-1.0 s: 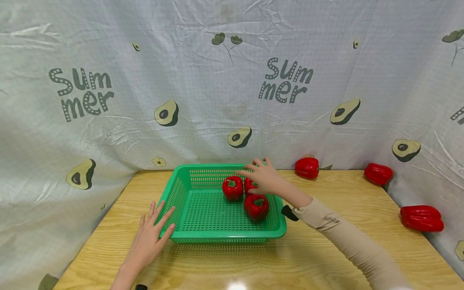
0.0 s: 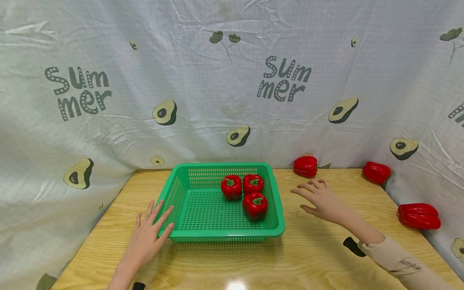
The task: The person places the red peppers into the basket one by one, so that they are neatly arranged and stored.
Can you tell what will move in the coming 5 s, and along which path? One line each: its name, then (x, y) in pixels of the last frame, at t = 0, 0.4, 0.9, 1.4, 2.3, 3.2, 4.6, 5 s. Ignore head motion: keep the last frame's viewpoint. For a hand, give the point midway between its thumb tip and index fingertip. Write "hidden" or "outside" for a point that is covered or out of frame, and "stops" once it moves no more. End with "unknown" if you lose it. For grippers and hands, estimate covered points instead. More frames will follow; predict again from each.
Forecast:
red bell pepper: (418, 216) (418, 216) (418, 216) (418, 216) (417, 215) (407, 214) (358, 202) (342, 195)
right hand: (293, 199) (315, 206) (343, 208) (380, 209) (411, 215) (406, 216) (347, 202) (334, 196)

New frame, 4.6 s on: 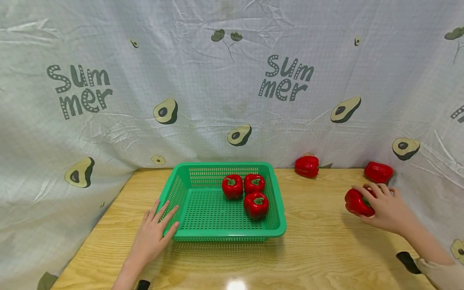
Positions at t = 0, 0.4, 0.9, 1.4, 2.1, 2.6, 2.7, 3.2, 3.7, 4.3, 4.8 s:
red bell pepper: (361, 202) (344, 196) (320, 189) (296, 185) (265, 178) (241, 175) (237, 176) (227, 186) (229, 195) (231, 202) (232, 204)
right hand: (349, 202) (336, 196) (313, 190) (288, 187) (256, 180) (232, 176) (228, 177) (217, 186) (219, 196) (222, 204) (223, 206)

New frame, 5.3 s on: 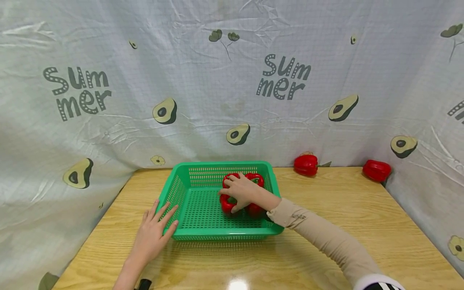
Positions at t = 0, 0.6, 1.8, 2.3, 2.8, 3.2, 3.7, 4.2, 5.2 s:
right hand: (221, 203) (225, 198) (281, 186) (296, 172) (305, 163) (306, 164) (306, 167) stops

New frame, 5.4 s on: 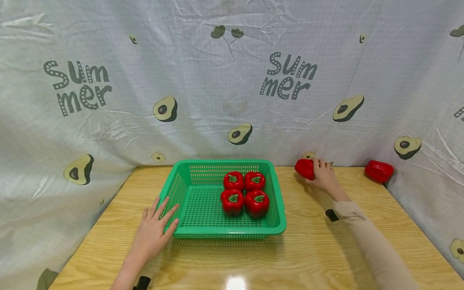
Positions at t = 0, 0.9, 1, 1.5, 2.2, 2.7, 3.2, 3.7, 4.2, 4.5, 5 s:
red bell pepper: (306, 169) (299, 171) (298, 171) (292, 172) (273, 175) (248, 178) (222, 181) (209, 181) (211, 180) stops
right hand: (305, 169) (295, 172) (294, 173) (285, 173) (263, 176) (236, 179) (213, 180) (198, 177) (199, 176) (201, 178) (201, 182)

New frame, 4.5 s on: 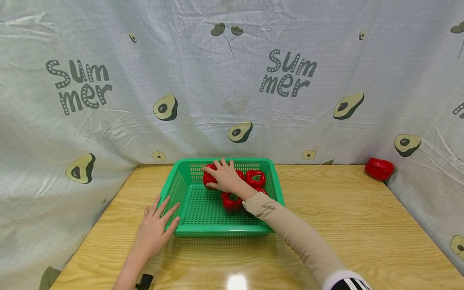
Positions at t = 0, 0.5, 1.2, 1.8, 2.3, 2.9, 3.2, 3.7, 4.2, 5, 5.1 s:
right hand: (201, 176) (202, 180) (203, 180) (204, 178) (208, 176) (227, 178) (241, 182) (284, 188) (323, 180) (367, 172) (368, 172)

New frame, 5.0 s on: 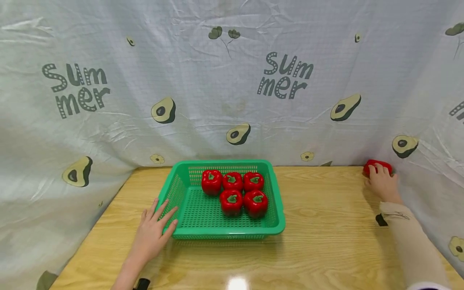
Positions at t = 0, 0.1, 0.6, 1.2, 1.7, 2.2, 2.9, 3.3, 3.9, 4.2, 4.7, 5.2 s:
red bell pepper: (377, 168) (377, 168) (376, 170) (372, 174) (376, 180) (377, 181) (372, 181) (358, 182) (334, 178) (323, 175) (305, 174) (281, 175)
right hand: (366, 174) (366, 173) (370, 173) (369, 176) (384, 178) (378, 183) (372, 182) (358, 184) (332, 180) (319, 177) (297, 177) (275, 180)

